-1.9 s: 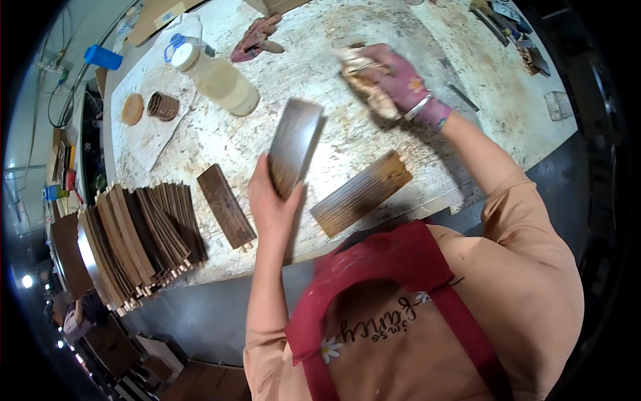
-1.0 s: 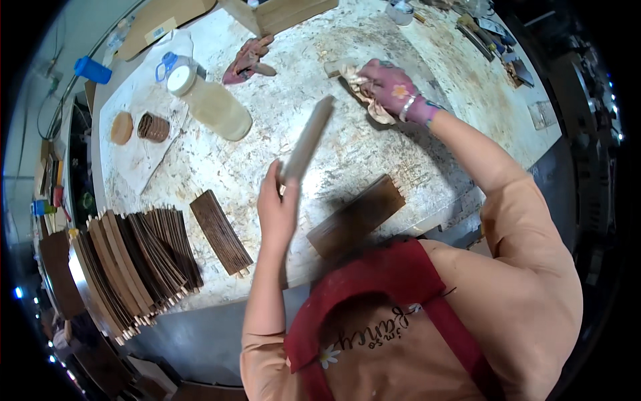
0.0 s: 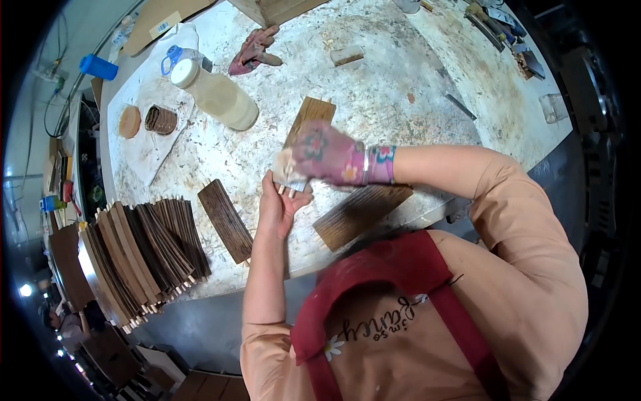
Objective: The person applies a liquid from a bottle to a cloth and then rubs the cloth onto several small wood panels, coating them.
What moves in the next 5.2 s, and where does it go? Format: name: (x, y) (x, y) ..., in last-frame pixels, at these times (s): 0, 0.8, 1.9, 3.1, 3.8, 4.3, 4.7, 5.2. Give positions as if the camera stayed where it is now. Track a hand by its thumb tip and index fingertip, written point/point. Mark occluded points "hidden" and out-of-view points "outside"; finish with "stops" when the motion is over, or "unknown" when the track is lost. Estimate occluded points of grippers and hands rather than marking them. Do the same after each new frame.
stained cloth: (287, 166) (350, 100) (342, 114) (275, 164) (341, 104) (356, 87) (352, 94) (367, 98)
brown wood panel: (306, 138) (365, 205) (365, 205) (365, 205) (365, 205) (365, 205) (365, 205) hidden
brown wood panel: (225, 221) (225, 221) (284, 188) (298, 146) (305, 148) (291, 150) (303, 160) (370, 203)
left hand: (269, 170)/(296, 170) (292, 167)/(266, 154) (286, 222)/(246, 197) (263, 172)/(288, 169) (283, 189)/(279, 178) (270, 187)/(258, 180) (272, 178)/(271, 169) (356, 220)/(363, 185)
right hand: (313, 157)/(308, 157) (358, 115)/(352, 99) (335, 116)/(327, 103) (296, 154)/(289, 150) (333, 106)/(328, 97) (352, 88)/(348, 78) (359, 107)/(354, 94) (374, 103)/(370, 89)

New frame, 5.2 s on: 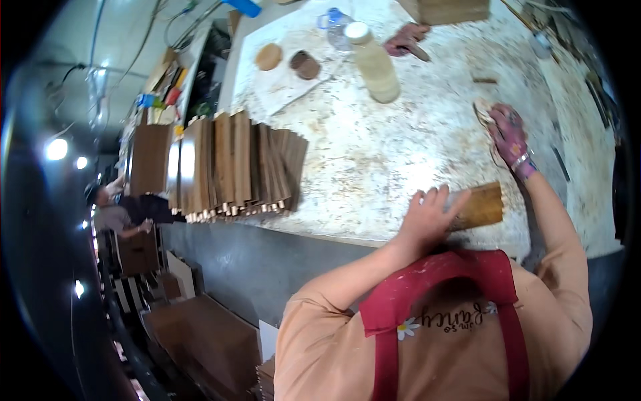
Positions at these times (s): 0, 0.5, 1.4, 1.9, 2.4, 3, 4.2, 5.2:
stained cloth: (487, 120) (488, 118) (486, 120) (435, 131) (433, 123) (388, 143) (510, 154) (469, 119)
brown wood panel: hidden hidden (443, 135) (420, 144) (422, 146) (422, 139) (455, 206) (454, 211)
brown wood panel: hidden hidden (451, 142) (432, 155) (432, 155) (432, 155) (432, 155) (433, 139)
left hand: (444, 220)/(464, 189) (219, 171)/(172, 163) (421, 164)/(416, 118) (416, 164)/(385, 122) (412, 166)/(385, 123) (388, 145)/(401, 156) (411, 233)/(420, 218) (408, 166)/(390, 128)
right hand: (492, 127)/(491, 113) (494, 124)/(494, 112) (489, 119)/(489, 108) (446, 137)/(443, 129) (443, 132)/(440, 125) (414, 151)/(413, 142) (511, 150)/(512, 138) (469, 128)/(463, 123)

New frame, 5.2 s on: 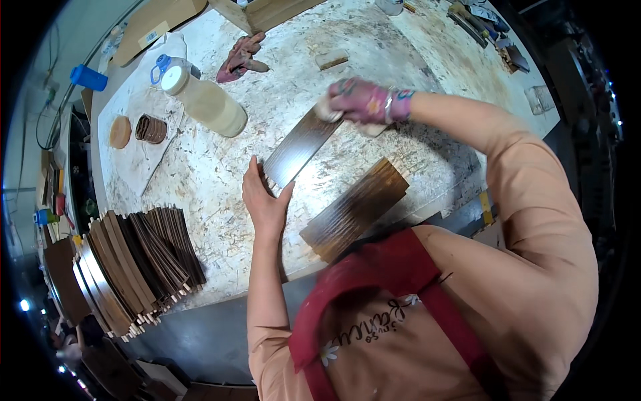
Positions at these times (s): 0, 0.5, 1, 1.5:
stained cloth: (330, 109) (346, 96) (270, 153) (278, 158)
brown wood panel: (301, 146) (303, 142) (284, 161) (289, 161)
left hand: (288, 185)/(253, 157) (278, 187)/(256, 160) (253, 178)/(279, 175) (255, 179)/(282, 178)
right hand: (335, 118)/(326, 116) (340, 107)/(340, 99) (286, 153)/(276, 149) (289, 147)/(280, 139)

